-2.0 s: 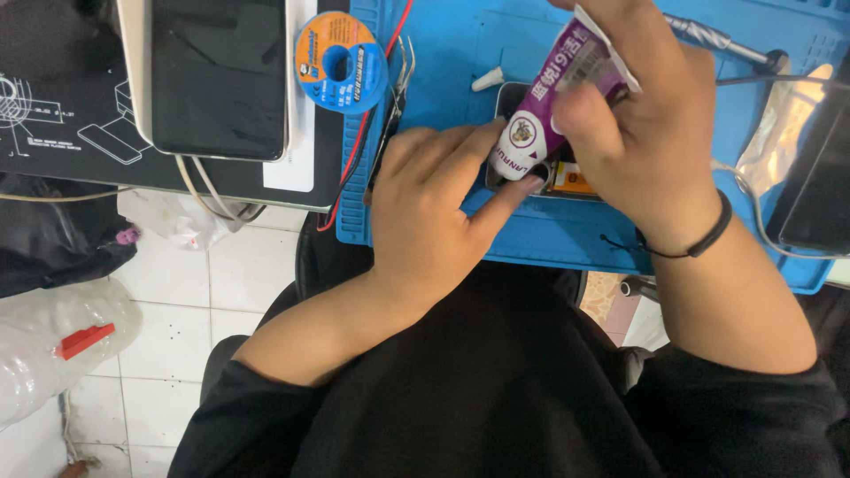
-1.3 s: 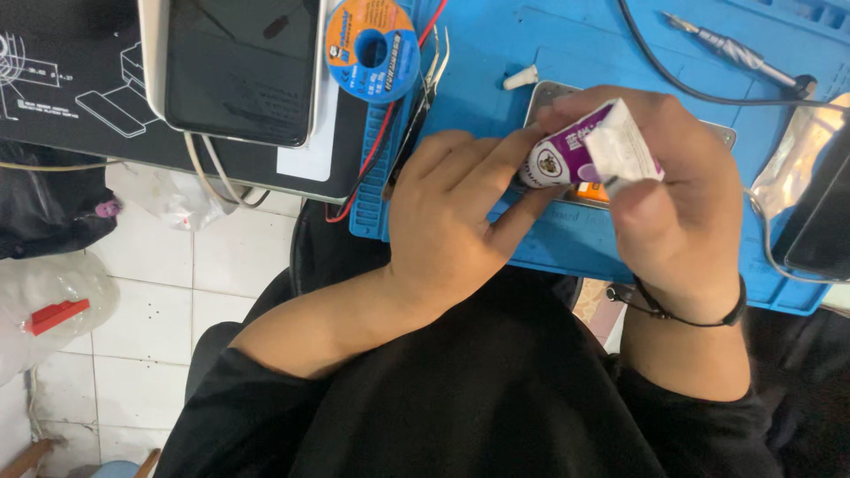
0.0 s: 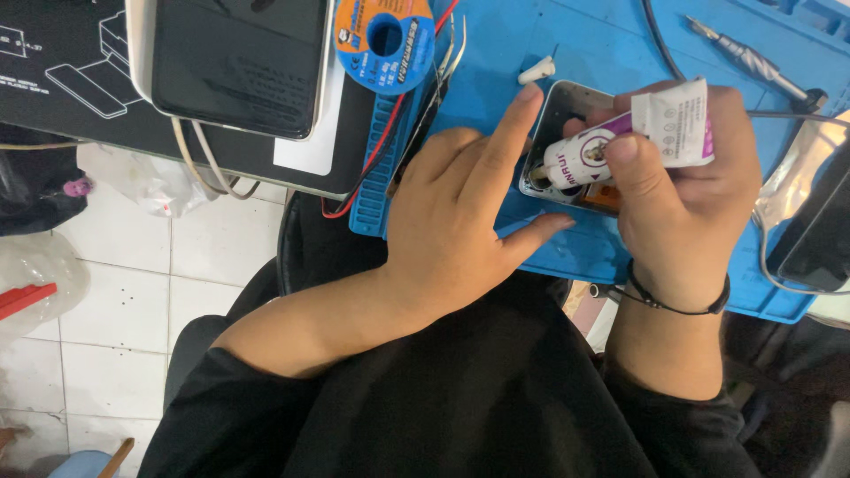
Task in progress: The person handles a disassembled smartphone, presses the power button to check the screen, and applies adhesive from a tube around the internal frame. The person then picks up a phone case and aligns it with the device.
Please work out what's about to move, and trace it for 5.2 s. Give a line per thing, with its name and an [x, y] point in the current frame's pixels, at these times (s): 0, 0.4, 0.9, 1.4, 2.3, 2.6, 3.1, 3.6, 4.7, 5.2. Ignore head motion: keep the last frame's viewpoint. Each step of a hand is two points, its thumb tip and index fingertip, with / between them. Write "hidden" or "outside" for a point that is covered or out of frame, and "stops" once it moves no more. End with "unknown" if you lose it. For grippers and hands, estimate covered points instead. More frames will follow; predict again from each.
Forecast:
purple and white adhesive tube: [622, 141] [620, 143] [616, 156] [621, 152] [618, 150] [622, 147] [629, 142] [635, 134] [646, 117] [648, 112]
left hand: [569, 226]/[530, 94] [550, 211]/[527, 88] [552, 204]/[528, 89] [548, 208]/[526, 90] [547, 209]/[525, 89] [549, 206]/[521, 96] [546, 208]/[520, 86] stops
right hand: [627, 139]/[638, 124] [625, 143]/[638, 130] [589, 175]/[622, 120] [619, 151]/[631, 139] [618, 141]/[635, 132] [617, 137]/[631, 140] [624, 134]/[638, 132] [632, 125]/[644, 124] [650, 104]/[660, 105] [654, 101]/[661, 99]

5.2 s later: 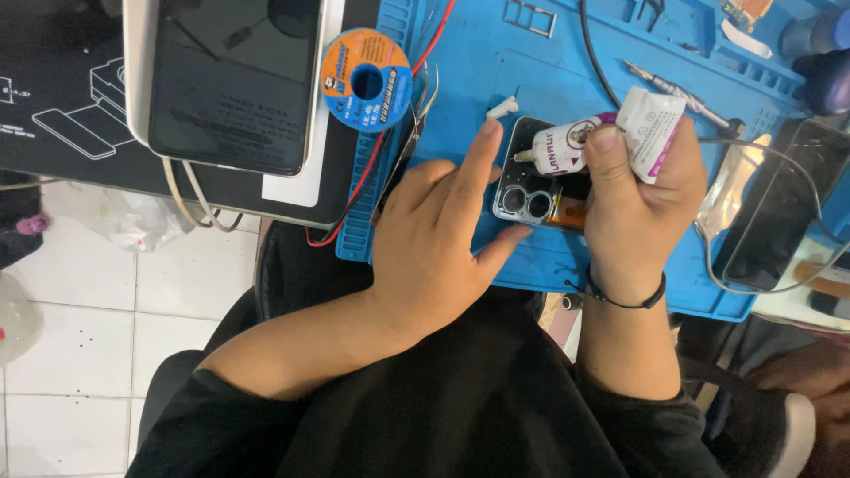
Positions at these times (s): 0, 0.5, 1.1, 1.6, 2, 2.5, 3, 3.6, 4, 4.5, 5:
purple and white adhesive tube: [603, 141] [604, 134] [609, 125] [610, 118] [612, 113] [610, 103] [614, 102] [623, 107] [631, 108] [644, 112] [656, 118]
right hand: [607, 132]/[613, 130] [609, 122]/[610, 124] [614, 114]/[616, 115] [613, 105]/[618, 111] [614, 100]/[621, 79] [612, 85]/[623, 56] [618, 82]/[623, 65] [627, 87]/[631, 72] [634, 85]/[640, 73] [652, 92]/[655, 82] [664, 96]/[666, 87]

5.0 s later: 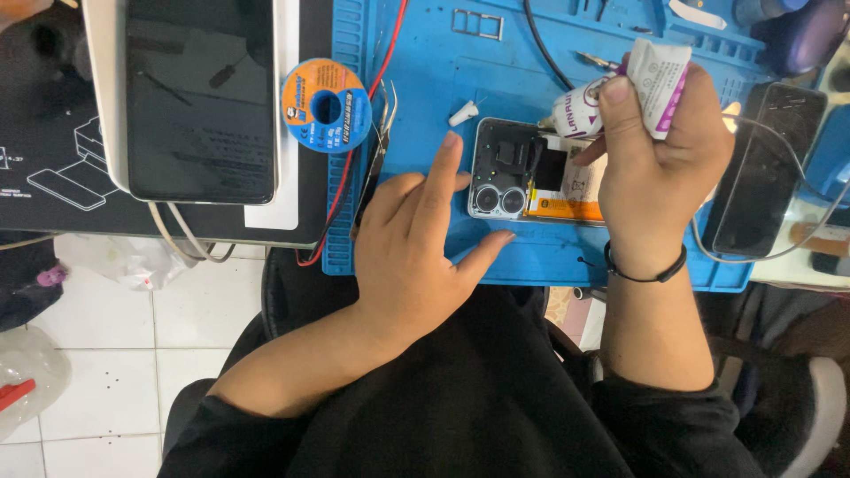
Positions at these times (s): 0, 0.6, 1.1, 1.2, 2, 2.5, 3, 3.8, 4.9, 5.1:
purple and white adhesive tube: [616, 101] [633, 104] [645, 106] [649, 107] [666, 112] [683, 117] [698, 120] [716, 128] [737, 132] [742, 133]
right hand: [620, 79]/[622, 70] [635, 82]/[636, 80] [650, 84]/[651, 85] [653, 88]/[651, 88] [673, 93]/[668, 96] [688, 97]/[692, 94] [706, 101]/[704, 100] [725, 110]/[727, 102] [748, 115]/[754, 108] [755, 112]/[754, 116]

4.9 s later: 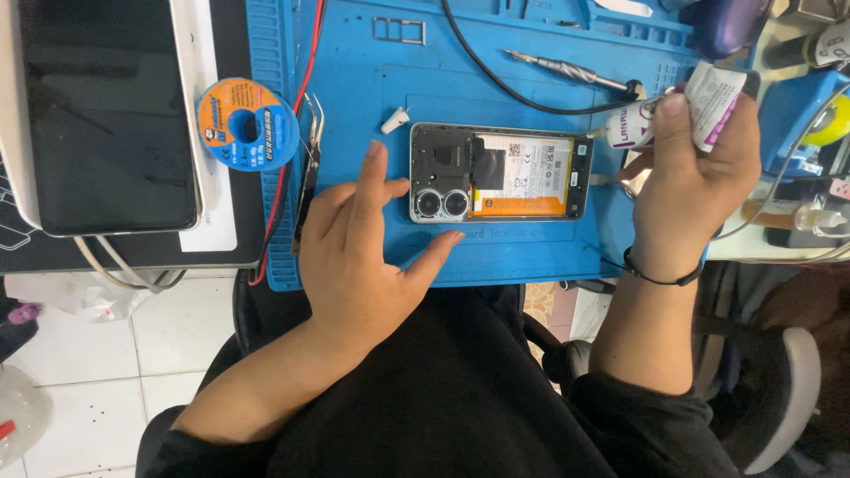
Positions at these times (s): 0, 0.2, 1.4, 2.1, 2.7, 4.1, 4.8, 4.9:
purple and white adhesive tube: [671, 117] [677, 117] [676, 144] [672, 155] [669, 171] [657, 204] [642, 204] [641, 203]
right hand: [678, 99]/[684, 92] [685, 96]/[687, 100] [683, 123]/[681, 135] [680, 138]/[683, 128] [674, 152]/[676, 148] [658, 188]/[662, 191] [646, 187]/[650, 184] [643, 186]/[647, 184]

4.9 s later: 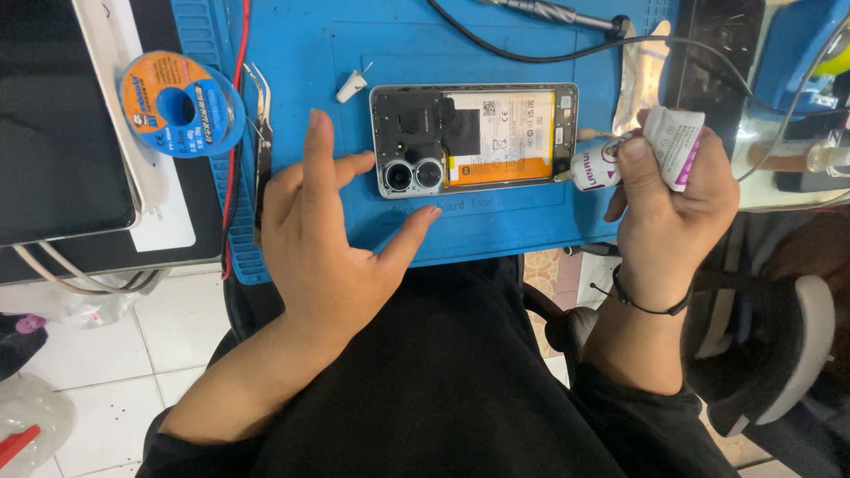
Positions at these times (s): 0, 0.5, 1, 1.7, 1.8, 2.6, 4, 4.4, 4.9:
purple and white adhesive tube: [634, 158] [616, 157] [599, 157] [571, 156] [567, 155] [546, 153] [506, 151] [497, 151] [483, 152]
left hand: [433, 208]/[320, 116] [434, 207]/[321, 114] [434, 209]/[322, 115] [445, 220]/[325, 119] stops
right hand: [634, 139]/[639, 136] [618, 137]/[622, 138] [598, 137]/[603, 134] [569, 139]/[574, 147] [564, 138]/[570, 145] [545, 136]/[552, 142] [499, 132]/[513, 129] [491, 136]/[505, 118] [475, 138]/[489, 116]

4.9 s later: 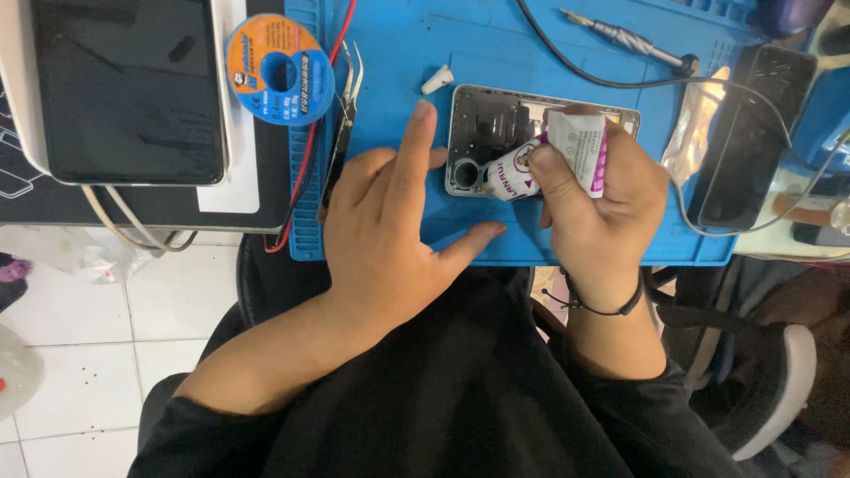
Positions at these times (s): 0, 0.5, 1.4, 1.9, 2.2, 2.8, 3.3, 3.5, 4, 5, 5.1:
purple and white adhesive tube: [543, 163] [525, 162] [584, 145] [741, 152] [770, 158] [740, 190] [702, 203] [674, 209] [620, 209] [632, 213] [637, 213]
small white tube cap with pin: [437, 80] [437, 80] [437, 80] [449, 78] [440, 65] [590, 212] [429, 166] [420, 163] [413, 148] [410, 154] [411, 154]
left hand: [494, 228]/[421, 106] [497, 230]/[425, 108] [496, 231]/[423, 108] [419, 118]/[442, 63] [432, 86]/[427, 64] [577, 204]/[574, 224] [414, 171]/[430, 191] [404, 168]/[419, 185] [399, 154]/[413, 164] [401, 159]/[410, 169] [400, 160]/[409, 170]
right hand: [539, 149]/[554, 130] [518, 149]/[537, 125] [590, 145]/[599, 118] [827, 191]/[719, 137] [806, 206]/[741, 162] [728, 224]/[707, 186] [808, 256]/[678, 189] [712, 224]/[668, 195] [620, 198]/[635, 188] [639, 203]/[640, 203] [643, 202]/[646, 203]

